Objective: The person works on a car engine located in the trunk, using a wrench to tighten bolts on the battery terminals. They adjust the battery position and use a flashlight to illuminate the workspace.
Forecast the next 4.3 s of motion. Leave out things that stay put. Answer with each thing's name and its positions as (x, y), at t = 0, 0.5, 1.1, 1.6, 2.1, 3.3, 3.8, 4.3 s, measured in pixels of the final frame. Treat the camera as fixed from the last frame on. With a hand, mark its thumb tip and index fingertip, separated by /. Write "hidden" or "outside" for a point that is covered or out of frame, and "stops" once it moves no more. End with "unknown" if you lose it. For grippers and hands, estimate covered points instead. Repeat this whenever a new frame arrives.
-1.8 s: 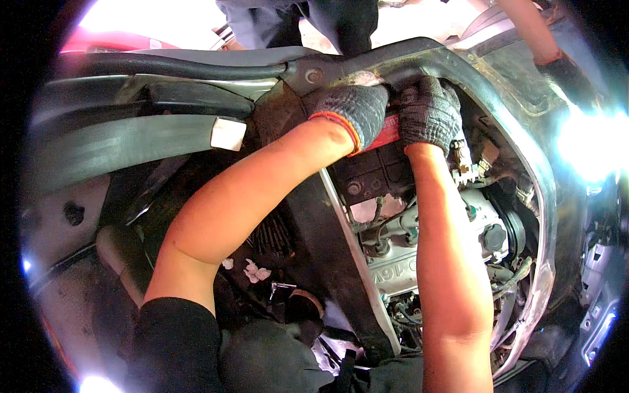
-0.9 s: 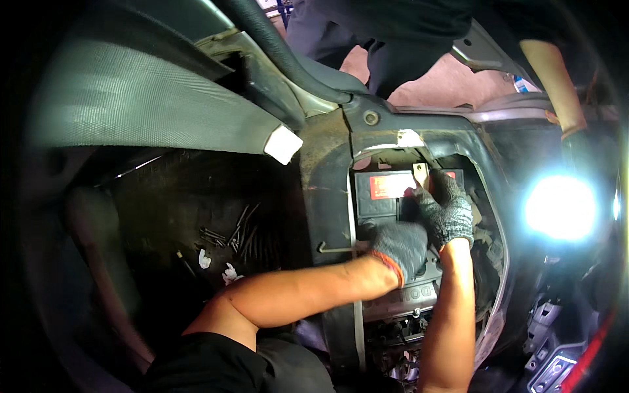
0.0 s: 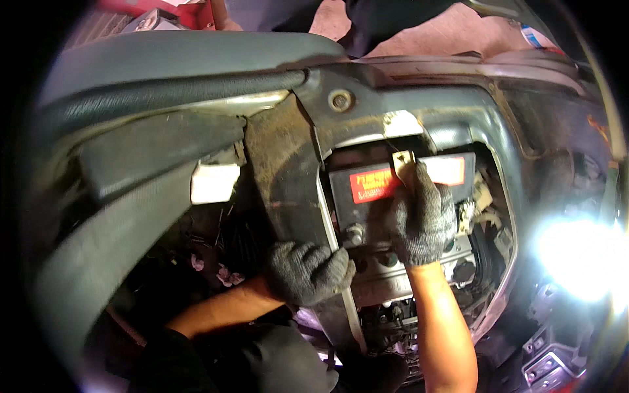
brass-colored battery hold-down bracket: (405, 169) (412, 165) (404, 163) (396, 180) (397, 176) (397, 172) (399, 174) (394, 174)
thin hooked metal rod (J-bolt): (379, 242) (463, 221) (443, 245) (422, 265) (435, 284) (459, 286) (429, 256) (401, 227)
left hand: (344, 265)/(346, 254) (430, 160)/(426, 141) (415, 153)/(407, 128) (424, 153)/(415, 132) (423, 148)/(416, 135) (417, 146)/(415, 119) (424, 151)/(420, 120) (414, 150)/(418, 119)
right hand: (406, 194)/(420, 167) (404, 182)/(411, 166) (346, 225)/(348, 203) (402, 282)/(396, 271) (421, 268)/(422, 257) (437, 280)/(447, 265) (428, 255)/(431, 238) (415, 246)/(411, 231)

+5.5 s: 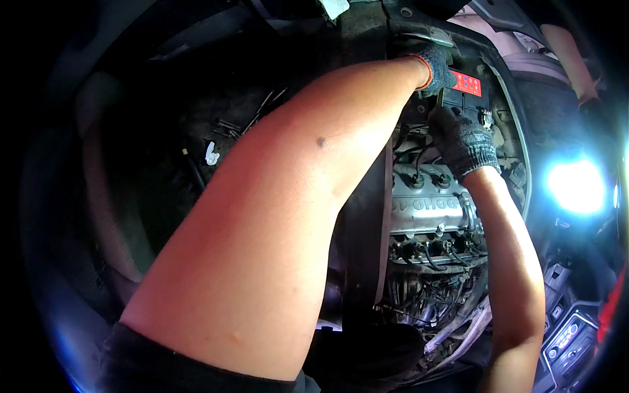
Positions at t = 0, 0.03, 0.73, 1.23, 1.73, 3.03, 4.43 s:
brass-colored battery hold-down bracket: (439, 98) (438, 98) (421, 106) (422, 103) (415, 100) (417, 116) (420, 117)
left hand: (454, 82)/(451, 64) (455, 83)/(451, 65) (436, 76)/(436, 61) (440, 77)/(439, 60) (432, 71)/(435, 57) (440, 81)/(434, 61) (434, 84)/(436, 65)
right hand: (429, 122)/(438, 120) (430, 122)/(439, 120) (417, 176)/(421, 165) (396, 130)/(402, 132) (407, 119)/(396, 110) (409, 124)/(407, 114) (400, 130)/(398, 128)

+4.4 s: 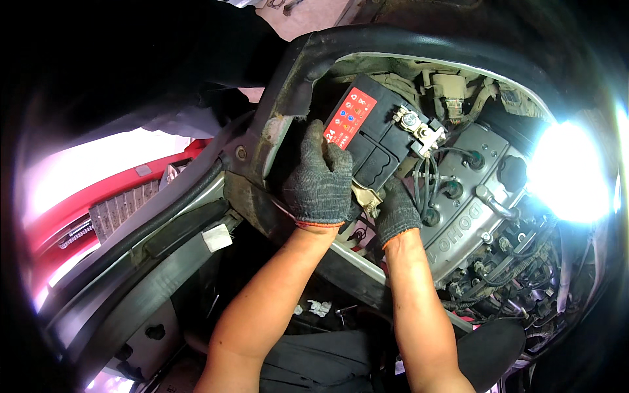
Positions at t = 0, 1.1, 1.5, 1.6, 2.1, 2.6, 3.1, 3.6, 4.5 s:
brass-colored battery hold-down bracket: (363, 195) (345, 163) (335, 166) (338, 164) (349, 164) (340, 164) (337, 160) (329, 147) (331, 160)
thin hooked metal rod (J-bolt): hidden (326, 169) (310, 167) (311, 166) (306, 165) (314, 168) (313, 172) (325, 165) (328, 170)
left hand: (338, 149)/(318, 127) (348, 205)/(365, 196) (331, 201)/(349, 189) (332, 202)/(349, 191) (356, 195)/(353, 190) (342, 200)/(351, 187) (342, 203)/(350, 191) (337, 175)/(336, 167) (354, 192)/(338, 183)
right hand: (382, 174)/(381, 169) (357, 156)/(359, 151) (333, 154)/(338, 151) (331, 153)/(341, 149) (335, 153)/(338, 149) (343, 154)/(342, 147) (345, 155)/(344, 148) (358, 153)/(351, 142) (343, 166)/(340, 152)

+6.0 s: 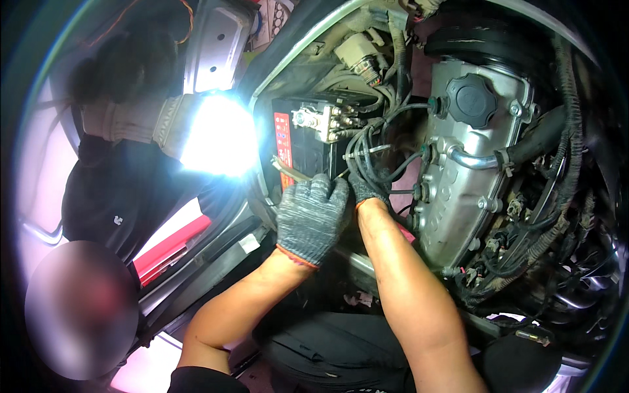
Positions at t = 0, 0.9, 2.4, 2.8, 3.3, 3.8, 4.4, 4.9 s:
left hand: (340, 204)/(339, 182) (319, 201)/(311, 192) (329, 193)/(323, 188) (326, 193)/(322, 187) (328, 195)/(322, 191) (327, 192)/(322, 188) (333, 188)/(321, 185) (334, 183)/(323, 180)
right hand: (351, 171)/(352, 156) (359, 167)/(361, 152) (351, 165)/(353, 153) (356, 169)/(357, 158) (360, 167)/(359, 149) (363, 166)/(361, 141) (352, 162)/(357, 152) (368, 142)/(357, 154)

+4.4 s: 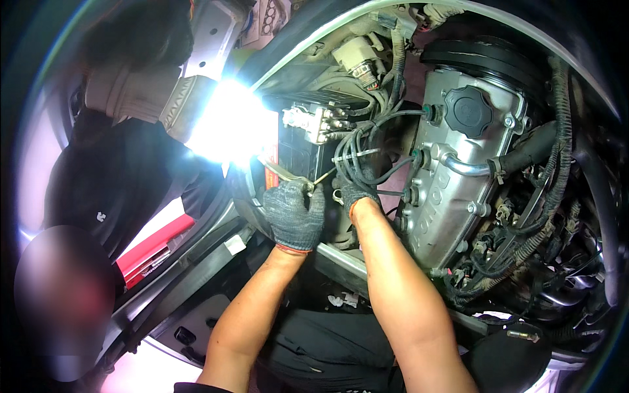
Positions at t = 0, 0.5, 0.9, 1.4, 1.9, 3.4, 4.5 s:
brass-colored battery hold-down bracket: (285, 174) (288, 172) (287, 170) (282, 171) (284, 168) (300, 167) (324, 150)
thin hooked metal rod (J-bolt): (325, 176) (329, 173) (329, 170) (323, 173) (327, 169) (340, 162) hidden
left hand: (320, 190)/(309, 186) (322, 185)/(311, 182) (320, 184)/(313, 182) (320, 185)/(312, 180) (322, 181)/(314, 182) (281, 169)/(267, 157) (319, 145)/(321, 135)
right hand: (338, 163)/(342, 153) (356, 144)/(344, 155) (339, 155)/(345, 154) (334, 169)/(334, 155) (342, 170)/(343, 157) (349, 169)/(352, 149) (358, 189)/(361, 169)

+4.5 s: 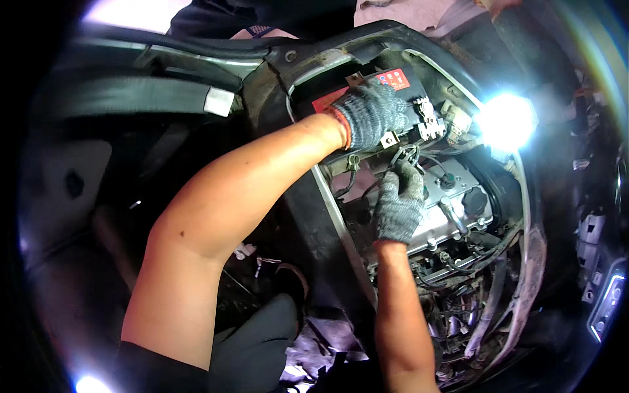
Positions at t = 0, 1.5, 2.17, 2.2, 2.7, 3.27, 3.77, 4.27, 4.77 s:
brass-colored battery hold-down bracket: (381, 126) (377, 120) (388, 117) (389, 117) (397, 115) (385, 104) hidden hidden hidden
chrome ratchet wrench: (264, 261) (264, 261) (264, 261) (264, 261) (323, 255) (485, 222) (351, 334) (315, 316) hidden
left hand: (386, 121)/(391, 117) (377, 111)/(382, 103) (393, 91)/(404, 75) (390, 93)/(402, 78) (408, 114)/(404, 95) (389, 123)/(383, 106) unknown
right hand: (393, 174)/(402, 165) (424, 108)/(418, 101) (339, 353)/(340, 339) (332, 357)/(335, 344) (253, 230)/(257, 214) (501, 237)/(488, 239) (356, 338)/(352, 319) (316, 319)/(317, 314) (310, 331)/(314, 323)

